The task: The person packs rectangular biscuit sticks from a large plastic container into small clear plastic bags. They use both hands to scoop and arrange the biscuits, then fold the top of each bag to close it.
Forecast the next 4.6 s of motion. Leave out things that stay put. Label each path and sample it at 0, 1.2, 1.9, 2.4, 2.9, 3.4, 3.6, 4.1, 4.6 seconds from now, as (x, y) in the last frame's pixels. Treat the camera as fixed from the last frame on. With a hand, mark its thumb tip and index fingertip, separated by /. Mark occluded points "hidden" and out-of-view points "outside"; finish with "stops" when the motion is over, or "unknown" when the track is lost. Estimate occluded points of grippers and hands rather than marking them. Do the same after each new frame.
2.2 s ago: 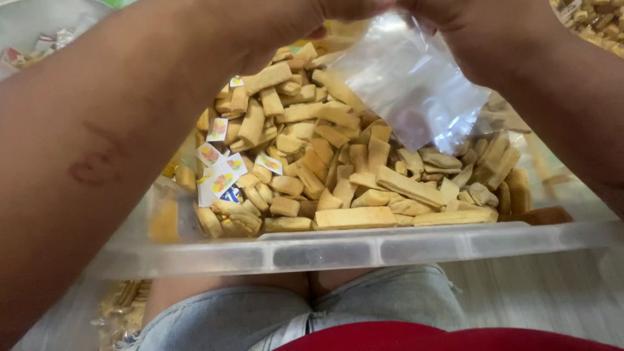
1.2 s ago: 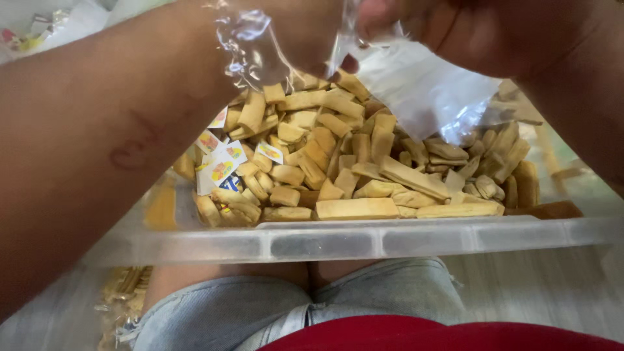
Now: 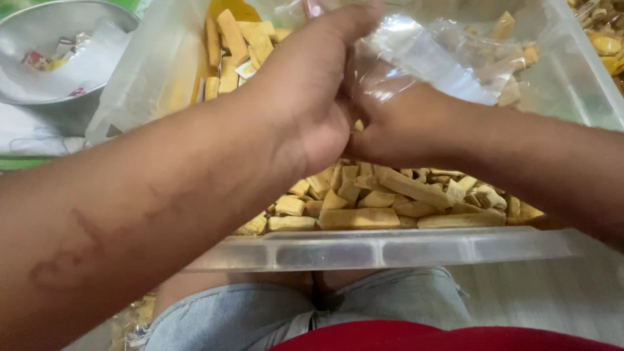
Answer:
small clear plastic bag: (375, 59) (280, 149) (287, 143) (292, 147) (288, 148) (294, 148) (284, 146) (272, 105) (261, 110)
stack of biscuit sticks: hidden hidden hidden hidden (336, 59) (336, 66) (336, 69) (336, 76) (352, 80)
left hand: (361, 8)/(371, 19) (272, 114)/(304, 99) (295, 141)/(323, 128) (289, 129)/(308, 132) (276, 118)/(299, 125) (287, 143)/(305, 153) (292, 140)/(315, 146) (255, 76)/(279, 81) (226, 65)/(259, 71)
right hand: (323, 147)/(319, 73) (246, 74)/(255, 60) (279, 96)/(255, 56) (315, 77)/(328, 59) (349, 60)/(347, 57) (299, 78)/(292, 71) (315, 77)/(306, 78) (336, 76)/(333, 71) (363, 77)/(352, 76)

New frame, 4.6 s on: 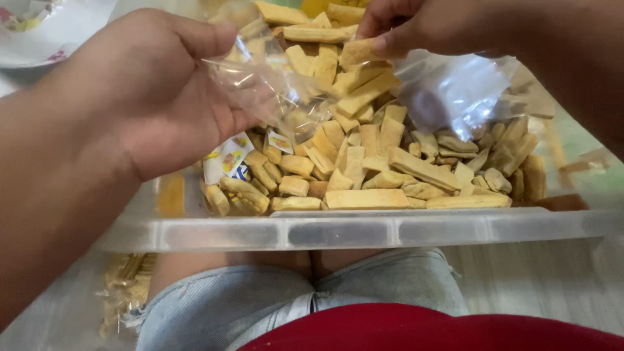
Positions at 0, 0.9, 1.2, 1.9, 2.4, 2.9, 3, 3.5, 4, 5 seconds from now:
small clear plastic bag: (263, 78) (262, 75) (262, 74) (262, 72) (263, 77) (264, 79) (265, 78) (271, 79) (269, 93) (266, 95)
stack of biscuit sticks: (363, 51) (363, 99) (372, 108) (381, 113) (391, 129) (378, 107) (375, 67) (345, 72) (320, 59) (289, 87)
left hand: (225, 23)/(262, 33) (237, 35)/(275, 39) (232, 40)/(270, 45) (233, 34)/(264, 42) (234, 33)/(267, 41) (232, 23)/(263, 29) (237, 22)/(270, 28) (239, 26)/(274, 35) (241, 40)/(271, 50) (243, 49)/(278, 63)
right hand: (375, 47)/(362, 47) (373, 93)/(378, 101) (392, 107)/(378, 101) (397, 112)/(390, 117) (409, 130)/(395, 105) (405, 119)/(417, 112) (389, 72)/(386, 41) (342, 87)/(314, 48) (310, 46)/(309, 55) (295, 109)/(299, 87)

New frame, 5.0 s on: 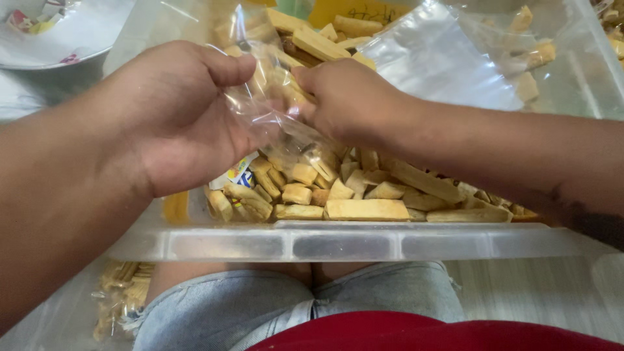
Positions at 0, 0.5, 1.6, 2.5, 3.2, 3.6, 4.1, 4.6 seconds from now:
small clear plastic bag: (268, 98) (271, 100) (298, 61) (328, 40) (310, 54) (328, 32) (383, 41) (332, 35)
stack of biscuit sticks: (291, 90) (282, 95) (390, 85) (371, 38) (324, 67) (340, 31) (343, 39) (347, 48)
left hand: (247, 52)/(281, 66) (258, 54)/(293, 70) outside/(290, 12) outside/(310, 24) (302, 12)/(307, 28) (301, 5)/(312, 19) (367, 5)/(376, 13) (314, 5)/(336, 6)
right hand: (295, 112)/(300, 90) (303, 123)/(293, 80) (392, 110)/(400, 47) (362, 70)/(366, 11) (335, 115)/(314, 22) (343, 68)/(345, 23) (353, 63)/(365, 47) (358, 103)/(366, 17)

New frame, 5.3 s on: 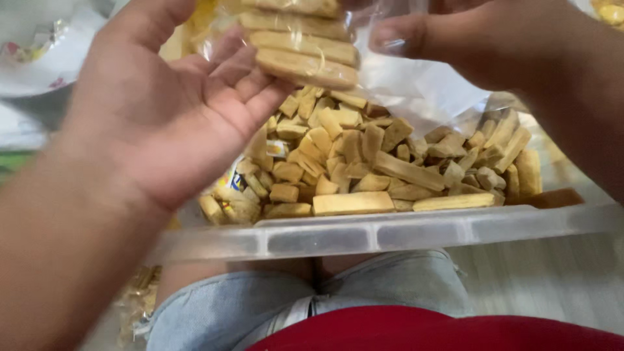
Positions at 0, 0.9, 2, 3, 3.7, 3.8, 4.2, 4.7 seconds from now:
small clear plastic bag: (307, 44) (323, 77) (368, 66) (295, 35) (311, 50) (310, 55) (300, 49) (293, 36)
stack of biscuit sticks: (300, 44) (323, 97) (369, 85) (300, 29) (288, 55) (280, 62) (279, 53) (275, 37)
left hand: outside/(235, 18) (281, 63)/(298, 67) (346, 49)/(338, 62) outside outside/(280, 19) outside/(287, 19) outside/(297, 11) outside/(291, 3)
right hand: (378, 34)/(365, 19) (348, 68)/(304, 55) (349, 44)/(349, 41) (398, 15)/(399, 16) (373, 71)/(355, 66) (369, 68)/(362, 73) (348, 60)/(368, 61) (345, 26)/(339, 8)

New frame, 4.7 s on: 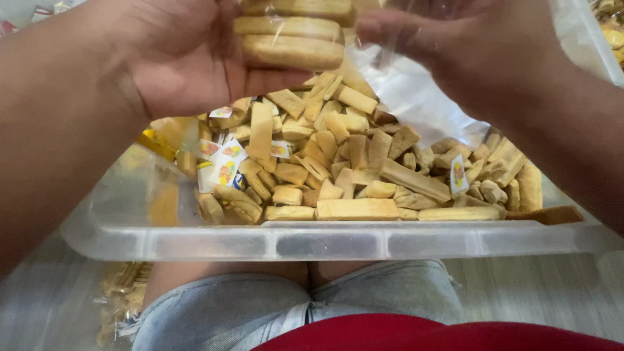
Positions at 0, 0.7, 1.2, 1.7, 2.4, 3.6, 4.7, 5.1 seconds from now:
small clear plastic bag: (312, 34) (280, 35) (282, 33) (283, 37) (285, 43) (287, 43) (326, 20) (332, 34)
stack of biscuit sticks: (293, 35) (262, 34) (268, 31) (271, 34) (275, 40) (279, 40) (312, 18) (325, 36)
biscuit stick: (378, 151) (378, 151) (371, 158) (342, 155) (340, 150) (346, 124) hidden hidden
left hand: outside/(310, 2) outside outside unknown
right hand: (366, 27)/(361, 10) (385, 133)/(366, 114) (389, 133)/(365, 130) (343, 168)/(311, 137) (371, 162)/(317, 130) (347, 161)/(333, 116) (440, 3)/outside outside

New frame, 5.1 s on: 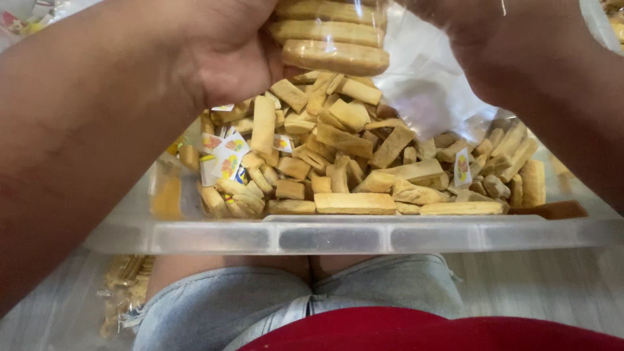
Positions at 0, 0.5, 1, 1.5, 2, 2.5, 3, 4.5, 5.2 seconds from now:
small clear plastic bag: (336, 35) (289, 34) (284, 31) (295, 36) (339, 48) (351, 59) (359, 54) (325, 70) (310, 81)
stack of biscuit sticks: (330, 37) (275, 33) (279, 29) (293, 34) (312, 55) (315, 84) (322, 82) (274, 110) (270, 115)
biscuit stick: hidden hidden hidden hidden (315, 20) (326, 41) (324, 37) (277, 50) (259, 70)
long biscuit stick: (407, 174) (407, 174) (407, 174) (376, 100) (335, 3) (342, 27) (345, 25) (291, 21) (268, 42)
left hand: outside outside outside outside outside/(343, 4) outside/(343, 31) (325, 2)/(340, 34) (245, 6)/(270, 33) (228, 23)/(267, 51)
right hand: outside (420, 130)/(425, 127) (423, 186)/(408, 163) (456, 34)/(442, 30) (413, 16)/(401, 24) (376, 39)/(370, 29) (382, 39)/(377, 25) (333, 105)/(330, 107) (351, 110)/(324, 86)

